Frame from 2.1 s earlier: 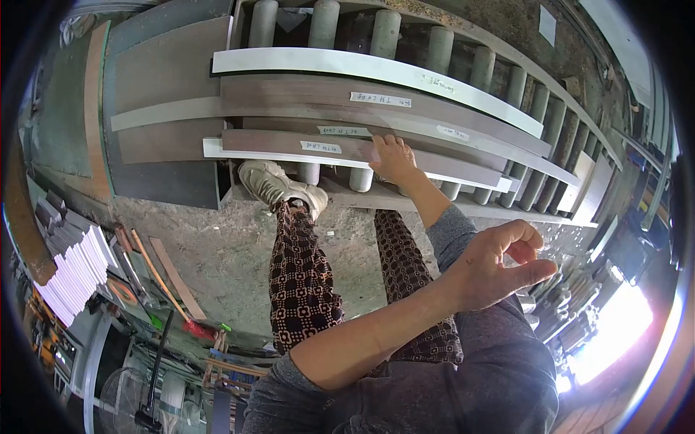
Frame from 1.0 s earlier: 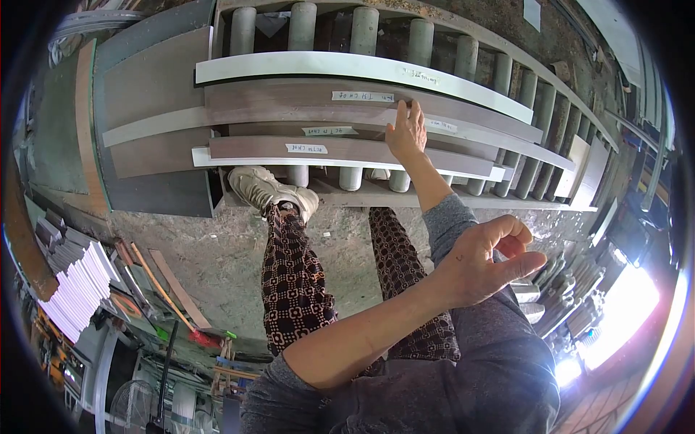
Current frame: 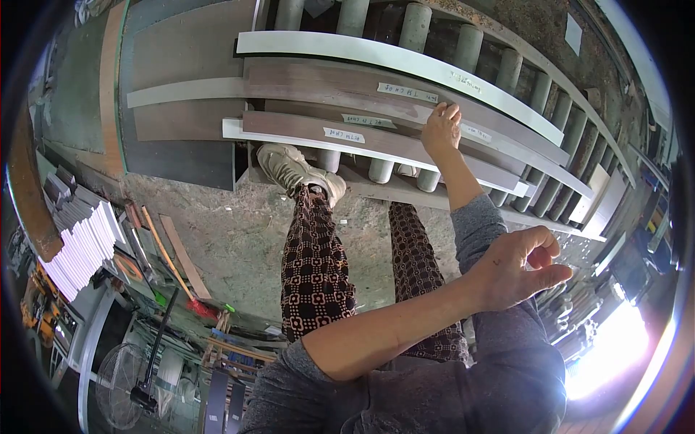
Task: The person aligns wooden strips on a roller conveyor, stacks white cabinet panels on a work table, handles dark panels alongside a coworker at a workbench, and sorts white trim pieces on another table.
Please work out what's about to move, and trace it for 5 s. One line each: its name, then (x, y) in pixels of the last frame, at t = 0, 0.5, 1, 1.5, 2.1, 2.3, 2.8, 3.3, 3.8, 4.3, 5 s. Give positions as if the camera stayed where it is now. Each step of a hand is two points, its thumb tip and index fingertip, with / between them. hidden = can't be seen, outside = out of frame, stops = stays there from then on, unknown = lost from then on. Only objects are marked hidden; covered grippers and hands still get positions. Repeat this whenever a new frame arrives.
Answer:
left hand: (567, 278)/(550, 259) (567, 281)/(548, 259) (563, 285)/(547, 264) (564, 283)/(547, 264) (565, 281)/(547, 263) (566, 282)/(547, 259) (551, 281)/(535, 252) (570, 284)/(564, 258) (562, 259)/(549, 254) (546, 283)/(533, 249) (545, 286)/(534, 252)

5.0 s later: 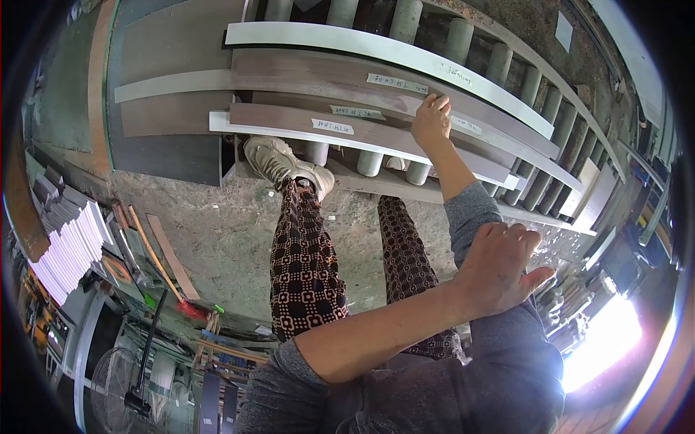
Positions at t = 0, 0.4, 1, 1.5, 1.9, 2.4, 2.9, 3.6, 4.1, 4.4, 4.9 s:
right hand: (421, 118)/(437, 97) (421, 118)/(436, 96) (421, 118)/(436, 96) (421, 118)/(436, 96) (421, 120)/(437, 97) (421, 117)/(436, 96) (422, 117)/(438, 96) (422, 116)/(437, 97) (422, 116)/(436, 96) (422, 116)/(437, 95) (406, 138)/(415, 113)

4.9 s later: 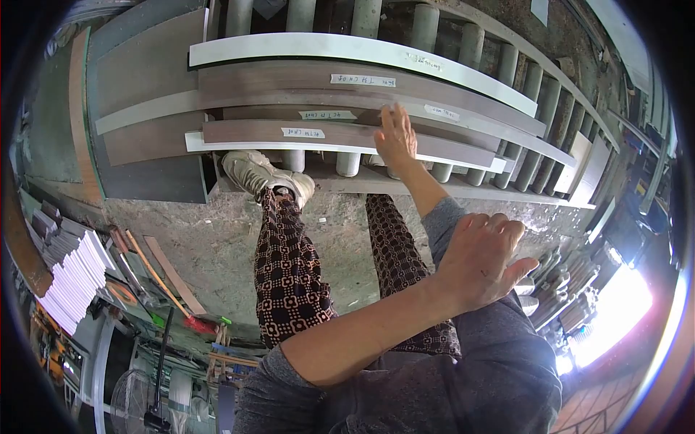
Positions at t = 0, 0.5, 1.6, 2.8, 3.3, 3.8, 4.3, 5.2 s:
brown wooden strip with tape label: (374, 79) (373, 79) (335, 141) stops
white strip with handwritten label: (376, 51) (376, 51) (376, 51) (376, 51) (372, 54) (323, 137) (340, 112) (346, 92)
left hand: (528, 264)/(515, 226) (532, 255)/(517, 220) (529, 258)/(518, 223) (531, 251)/(521, 219) (522, 224)/(513, 193) (523, 240)/(517, 213) (519, 248)/(511, 224) (519, 241)/(510, 214)
right hand: (379, 134)/(385, 108) (394, 94)/(392, 74) (353, 153)/(344, 119) (373, 114)/(372, 95) (394, 62)/(391, 47) (344, 148)/(338, 135) (347, 127)/(353, 134) (359, 109)/(354, 81)

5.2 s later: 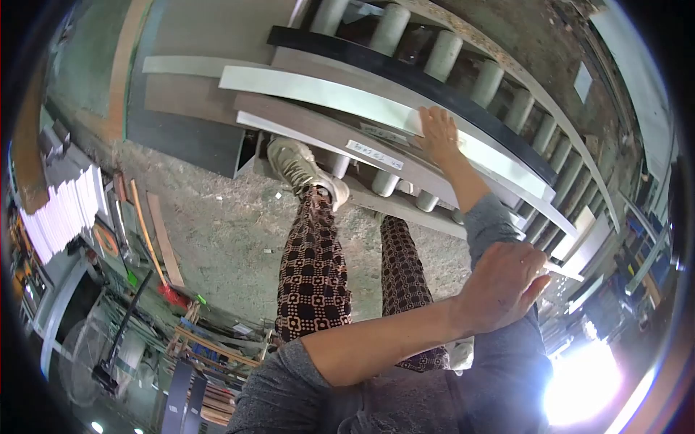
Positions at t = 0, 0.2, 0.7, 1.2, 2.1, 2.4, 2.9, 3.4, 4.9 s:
black strip with brown reverse side: (434, 89) (434, 89) (434, 89) (434, 89) (434, 89) (434, 89) (434, 89) (435, 92) (419, 150)
left hand: (543, 280)/(541, 258) (543, 279)/(542, 261) (545, 285)/(546, 264) (544, 279)/(545, 260) (538, 287)/(538, 271) (535, 285)/(537, 269) (538, 261)/(537, 243) (537, 259)/(536, 240) (547, 270)/(548, 254)
right hand: (416, 138)/(420, 111) (411, 136)/(419, 106) (400, 140)/(407, 116) (407, 129)/(409, 110) (436, 148)/(440, 130) (431, 144)/(438, 125) (445, 107)/(454, 86) (445, 108)/(453, 89) (381, 137)/(394, 120)

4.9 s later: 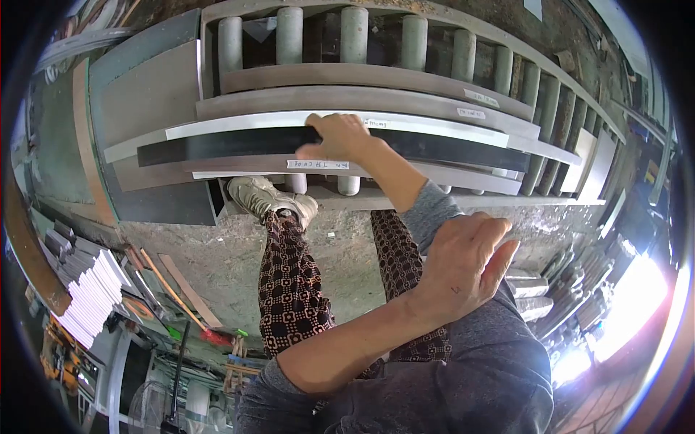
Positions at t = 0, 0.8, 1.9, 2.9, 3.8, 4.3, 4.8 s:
black strip with brown reverse side: (353, 144) (337, 173) (314, 98) (158, 307) stops
left hand: (510, 248)/(506, 227) (503, 254)/(497, 237) (492, 251)/(483, 232) (244, 341)/(191, 329) outside unknown
right hand: (302, 152)/(315, 127) (333, 153)/(331, 177) (344, 114)/(323, 80) (483, 235)/(489, 226) (465, 237)/(471, 221) (237, 307)/(240, 300) (88, 258)/(85, 245)

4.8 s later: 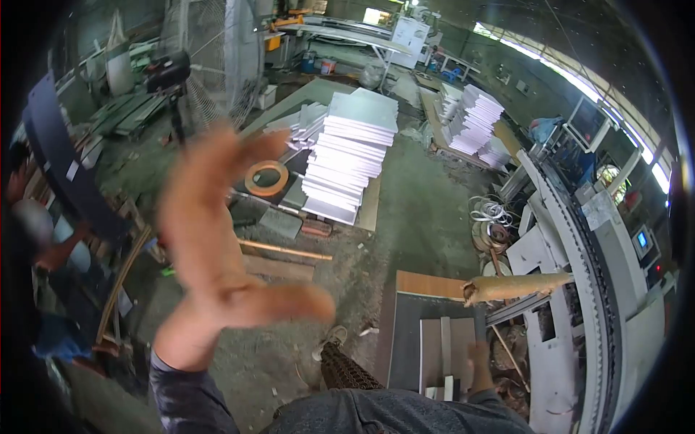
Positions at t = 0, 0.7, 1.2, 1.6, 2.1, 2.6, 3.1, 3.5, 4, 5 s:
left hand: (324, 297)/(238, 150) (269, 259)/(259, 265) (343, 164)/(341, 167) (438, 129)/(440, 139) (481, 60)/(499, 66) (500, 82)/(503, 90) (497, 75)/(505, 81) (504, 82)/(511, 90) (487, 103)/(489, 106) (397, 111)/(388, 109)
right hand: (468, 345)/(471, 346) (479, 283)/(493, 297) (476, 280)/(492, 294) (490, 293)/(498, 308) (495, 251)/(501, 257) (480, 192)/(484, 196) (474, 173)/(476, 176) (483, 181)/(485, 185) (474, 152)/(474, 154) (449, 128)/(449, 131)

